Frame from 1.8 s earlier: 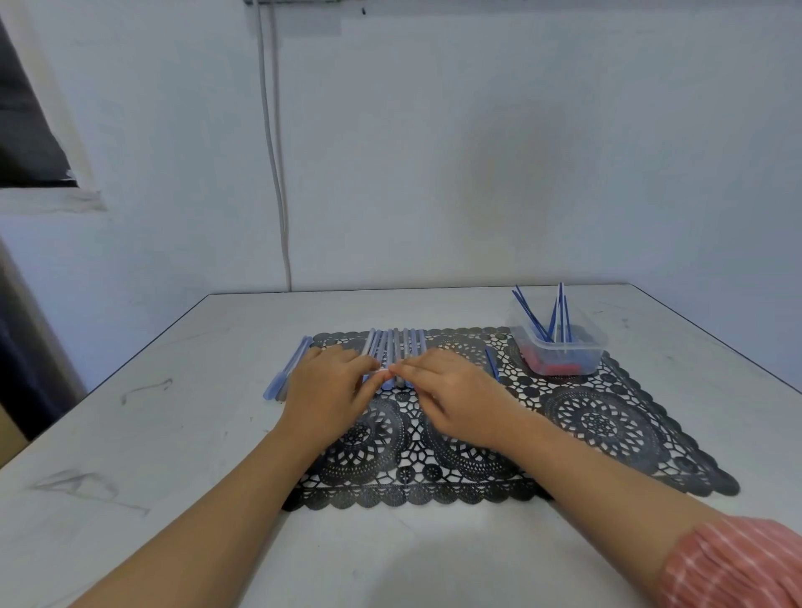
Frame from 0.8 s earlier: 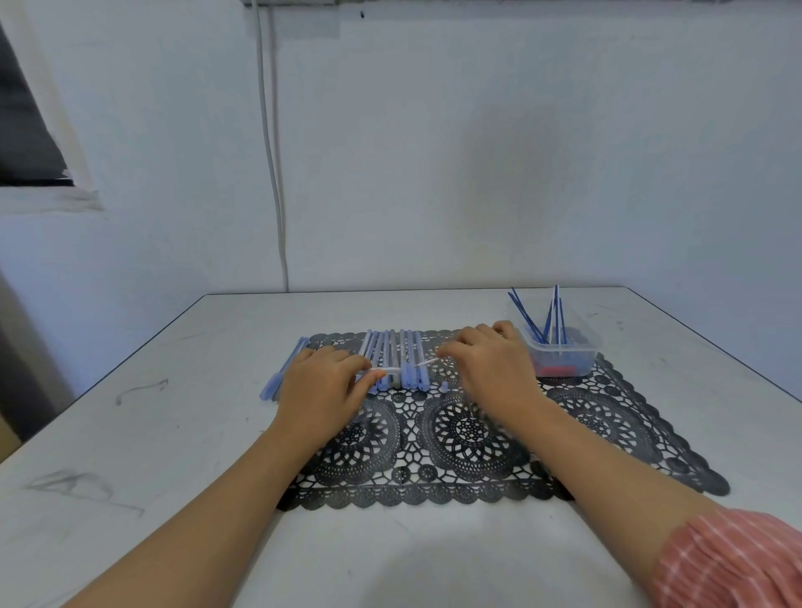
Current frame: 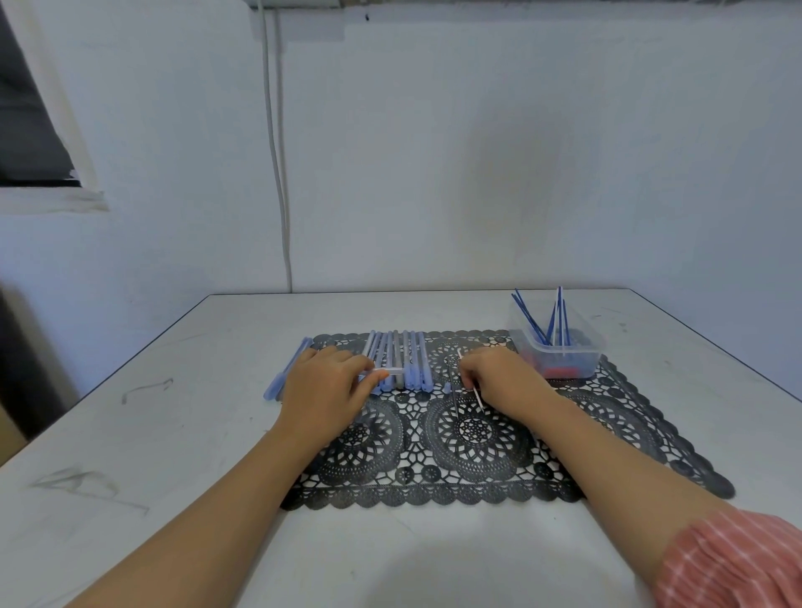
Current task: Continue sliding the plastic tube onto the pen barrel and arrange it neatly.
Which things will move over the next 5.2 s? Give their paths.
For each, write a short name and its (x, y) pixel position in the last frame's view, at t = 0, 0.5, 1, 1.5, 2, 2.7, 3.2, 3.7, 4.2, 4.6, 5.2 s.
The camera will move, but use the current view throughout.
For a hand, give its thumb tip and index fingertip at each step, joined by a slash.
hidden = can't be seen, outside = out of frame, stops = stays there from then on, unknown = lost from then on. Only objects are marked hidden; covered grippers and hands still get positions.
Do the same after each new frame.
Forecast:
whitish pen refill: (475, 389) (469, 383) (473, 360) (481, 357) (501, 381) (501, 381) (501, 381) (501, 381) (501, 381) hidden hidden
thin dark pen refill: hidden hidden hidden hidden hidden hidden hidden (528, 273) (465, 312) (443, 343) (451, 348)
left hand: (386, 365)/(374, 369) (387, 367)/(373, 370) (386, 366)/(373, 372) (386, 367)/(374, 372) (389, 370)/(376, 376) (397, 373)/(386, 365) (404, 378)/(368, 312) (401, 378)/(378, 372) (382, 366)/(389, 354) (379, 371)/(378, 354) (374, 372)/(373, 360)
right hand: (489, 379)/(468, 390) (472, 370)/(450, 379) (483, 364)/(475, 376) (487, 363)/(482, 372) (505, 305)/(488, 301) (542, 334)/(543, 340) (544, 332)/(543, 335) (539, 296)/(522, 287) (468, 335)/(452, 318) (474, 353)/(450, 335) (476, 359)/(427, 342)

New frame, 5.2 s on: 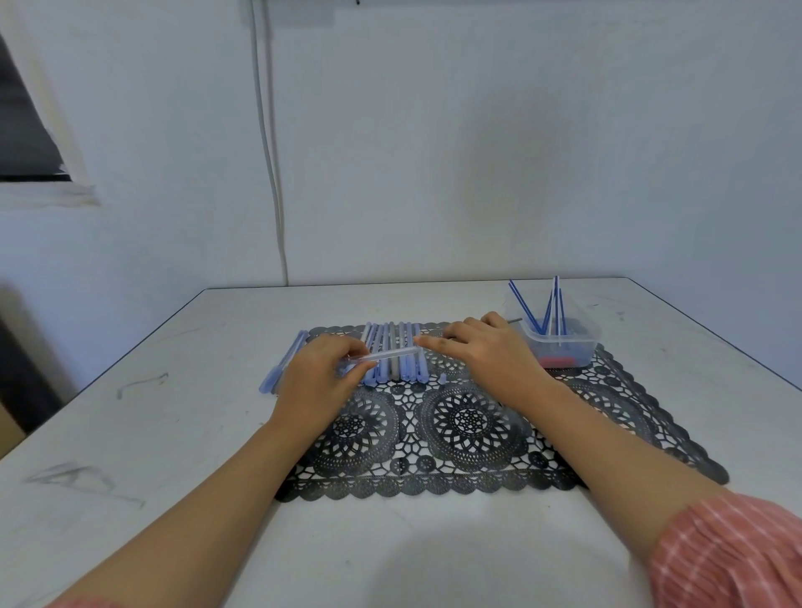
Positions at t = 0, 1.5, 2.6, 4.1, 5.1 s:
thin dark pen refill: (446, 338) (426, 341) (421, 346) (395, 357) hidden
right hand: (471, 350)/(422, 333) (460, 354)/(432, 335) (434, 345)/(441, 340) (444, 358)/(415, 353) (447, 366)/(428, 357)

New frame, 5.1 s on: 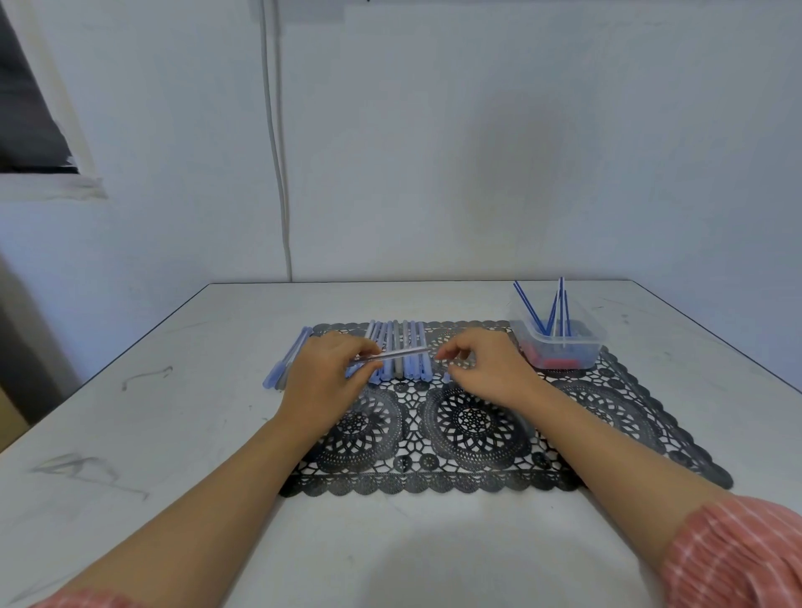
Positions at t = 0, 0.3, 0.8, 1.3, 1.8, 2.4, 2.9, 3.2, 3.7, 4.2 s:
small blue pen tip: (446, 377) (442, 376) (437, 363) (431, 349) (432, 347) (432, 348) hidden hidden hidden hidden
right hand: (451, 365)/(432, 355) (434, 378)/(431, 368) (440, 360)/(431, 351) (433, 351)/(426, 336) (435, 348)/(428, 334) (439, 343)/(424, 328) (435, 340)/(430, 352) (434, 341)/(430, 340) (433, 338)/(429, 347) (435, 343)/(427, 350)

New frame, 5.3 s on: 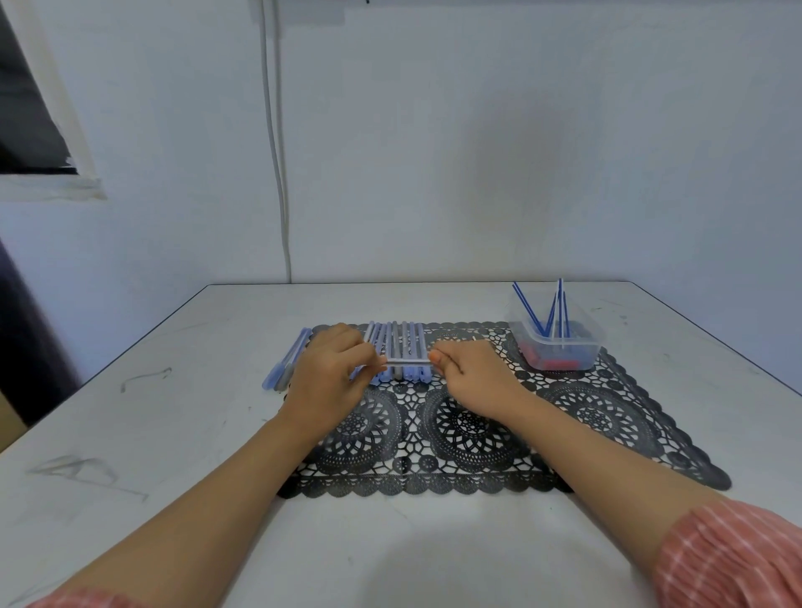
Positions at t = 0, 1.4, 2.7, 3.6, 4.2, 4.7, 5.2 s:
translucent blue pen barrel: (393, 361) (286, 351) (277, 358) stops
translucent blue pen barrel: (424, 351) (423, 351) (417, 325) (390, 348) (394, 357) stops
small blue pen tip: hidden hidden (395, 278) (423, 333) hidden hidden hidden
left hand: (378, 361)/(367, 368) (266, 358)/(285, 362) (365, 338)/(375, 332) (389, 349)/(387, 341) (399, 360)/(387, 356) (401, 356)/(390, 356) (397, 351)/(391, 367)
right hand: (431, 350)/(443, 375) (422, 373)/(417, 350) (421, 356)/(417, 353) (430, 344)/(426, 324) (421, 356)/(422, 349) (433, 351)/(428, 350) (434, 350)/(430, 350)

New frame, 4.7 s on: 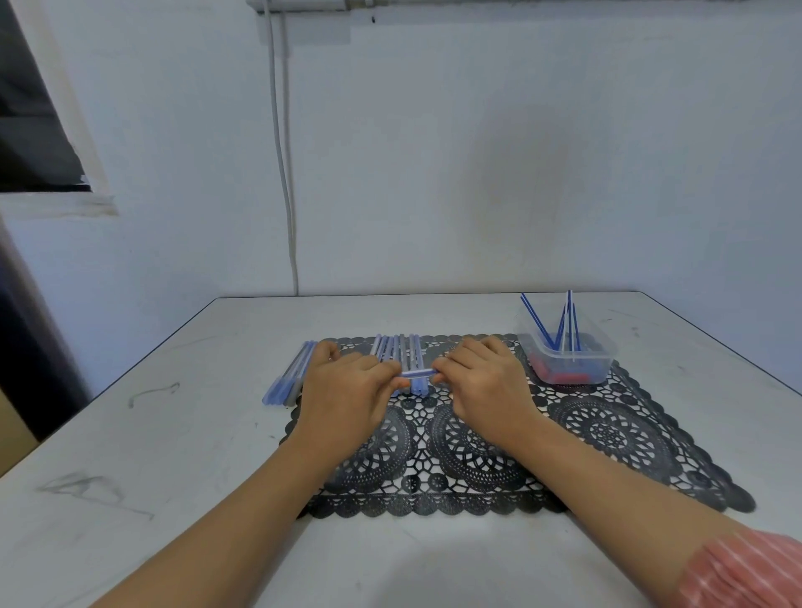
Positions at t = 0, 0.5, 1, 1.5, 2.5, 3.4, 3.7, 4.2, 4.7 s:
left hand: (409, 372)/(398, 371) (405, 367)/(399, 383) (406, 379)/(399, 384) (403, 379)/(392, 385) (401, 381)/(391, 387) (378, 387)/(391, 370) (372, 393)/(388, 370) (372, 400)/(394, 374) (361, 395)/(385, 371)
right hand: (441, 366)/(436, 365) (443, 364)/(438, 365) (434, 389)/(427, 375) (427, 384)/(417, 377) (428, 387)/(425, 381) (444, 388)/(430, 363) (442, 386)/(432, 370) (446, 386)/(439, 376) (434, 382)/(428, 374)

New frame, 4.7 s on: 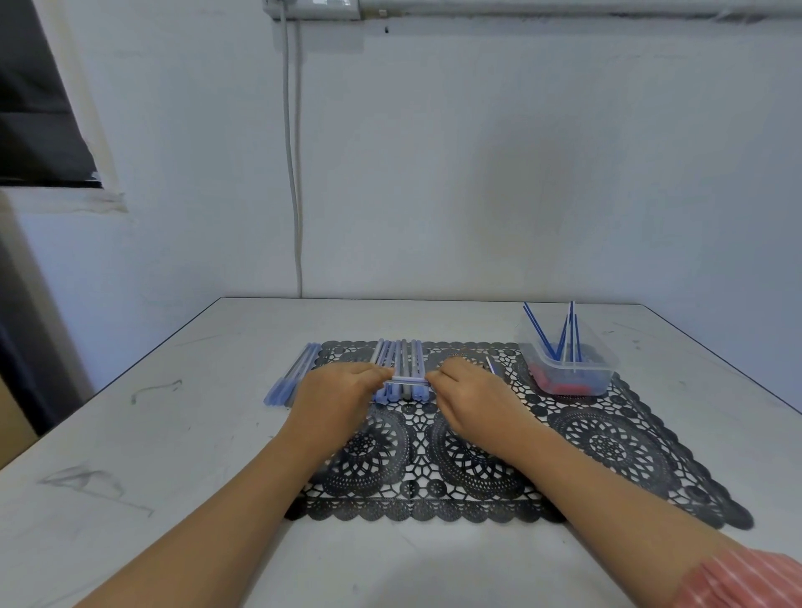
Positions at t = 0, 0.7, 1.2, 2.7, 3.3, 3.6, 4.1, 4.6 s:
small blue pen tip: hidden (452, 365) hidden hidden hidden hidden hidden (463, 395)
left hand: (362, 398)/(387, 375) (371, 391)/(385, 369) (376, 388)/(386, 367) (378, 388)/(387, 372) (374, 395)/(386, 377) stops
right hand: (436, 388)/(430, 380) (451, 359)/(439, 334) (473, 369)/(449, 350) (457, 374)/(430, 353) (434, 390)/(416, 377) (450, 403)/(422, 377) (471, 395)/(441, 377) (476, 393)/(446, 373)

